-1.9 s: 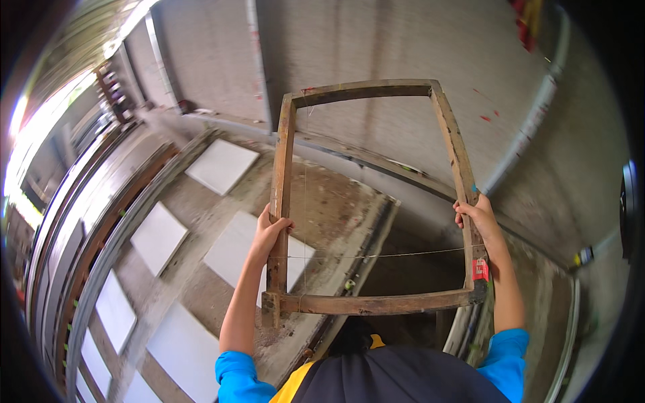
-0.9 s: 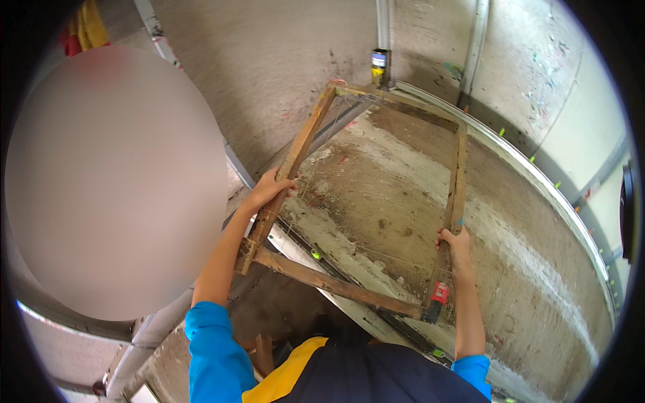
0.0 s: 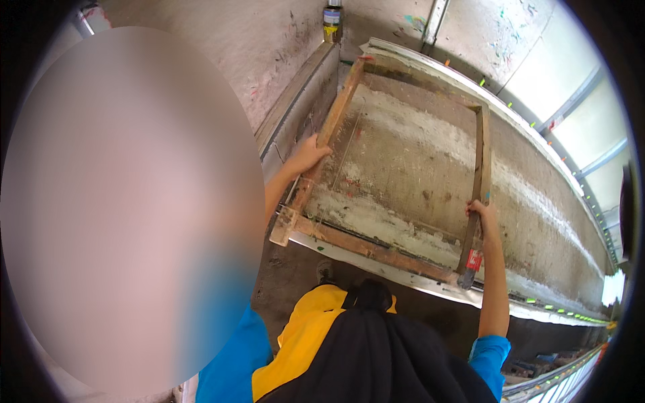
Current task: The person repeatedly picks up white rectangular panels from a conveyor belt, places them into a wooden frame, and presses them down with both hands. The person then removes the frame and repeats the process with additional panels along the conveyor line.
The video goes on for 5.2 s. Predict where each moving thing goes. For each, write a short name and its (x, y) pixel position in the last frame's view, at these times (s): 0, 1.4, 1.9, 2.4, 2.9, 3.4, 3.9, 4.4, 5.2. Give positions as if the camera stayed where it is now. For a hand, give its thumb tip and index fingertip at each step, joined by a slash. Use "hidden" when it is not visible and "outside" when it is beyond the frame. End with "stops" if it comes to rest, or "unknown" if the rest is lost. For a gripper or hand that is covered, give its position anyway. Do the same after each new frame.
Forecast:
wooden frame with guide strings: (398, 169) (386, 163) (399, 164) (404, 167) (407, 170) (408, 160) (473, 183) (473, 183) hidden
left hand: (330, 150)/(326, 140) (326, 146)/(320, 132) (329, 156)/(326, 138) (341, 150)/(334, 125) (335, 148)/(330, 121) (364, 155)/(356, 121) (541, 277)/(556, 260) (488, 328)/(491, 323) (514, 332)/(513, 331)
right hand: (472, 204)/(472, 199) (450, 197)/(466, 185) (454, 199)/(469, 188) (454, 201)/(470, 188) (451, 200)/(468, 186) (459, 203)/(472, 195) (536, 338)/(539, 332) (454, 348)/(455, 346) (498, 349)/(495, 350)

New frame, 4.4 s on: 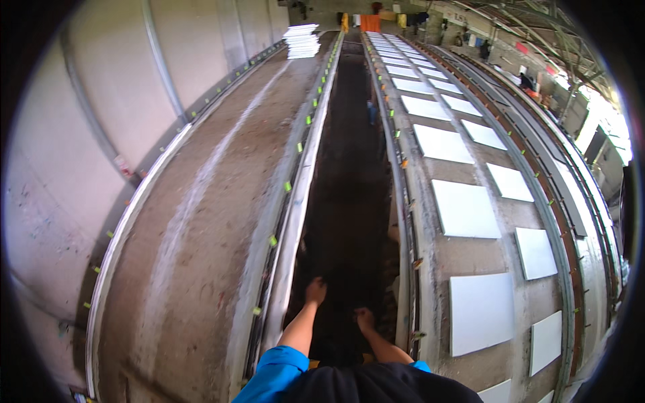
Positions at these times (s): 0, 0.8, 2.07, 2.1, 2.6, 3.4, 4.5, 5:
white rectangular panel: (302, 27) (302, 27) (302, 27) (302, 27) (302, 27) (302, 24) (300, 23) (314, 50)
left hand: (327, 283)/(322, 275) (339, 208)/(337, 207) (348, 106)/(348, 108) (348, 105)/(348, 107) (349, 48)/(350, 49) (302, 29)/(298, 28) (316, 24)/(309, 22) (342, 40)/(341, 38)
right hand: (359, 309)/(357, 307) (362, 222)/(364, 222) (364, 116)/(365, 116) (364, 114)/(365, 115) (359, 70)/(357, 70) (313, 23)/(312, 21) (316, 16)/(310, 13) (323, 36)/(313, 36)

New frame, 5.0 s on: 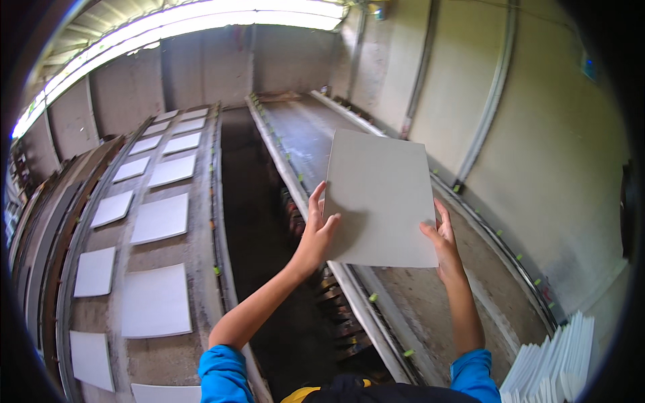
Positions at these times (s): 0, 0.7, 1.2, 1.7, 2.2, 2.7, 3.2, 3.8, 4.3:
white rectangular panel: (381, 198) (274, 159) (252, 134) (250, 124) (258, 112) (251, 102) (258, 99) (275, 89) (272, 92)
left hand: (339, 216)/(323, 183) (252, 155)/(240, 151) (233, 130)/(226, 129) (234, 117)/(229, 116) (243, 105)/(241, 104) (236, 98)/(236, 96) (244, 93)/(245, 92) (260, 87)/(261, 86) (261, 82)/(262, 83)
right hand: (424, 225)/(433, 200) (298, 154)/(304, 144) (268, 127)/(273, 121) (263, 116)/(266, 112) (268, 106)/(272, 103) (259, 97)/(263, 96) (264, 93)/(268, 93) (273, 89)/(277, 91) (272, 87)/(277, 89)

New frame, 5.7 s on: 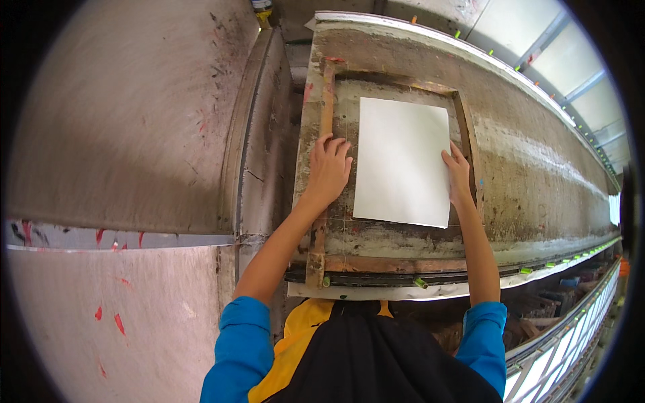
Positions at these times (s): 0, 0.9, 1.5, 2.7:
white rectangular panel: (403, 161) (391, 166) (387, 168) (389, 162)
left hand: (349, 159)/(348, 144) (349, 165)/(347, 149) (346, 166)/(346, 150) (372, 173)/(342, 153)
right hand: (442, 151)/(445, 142) (428, 154)/(432, 144) (421, 158)/(430, 148) (423, 150)/(432, 139)

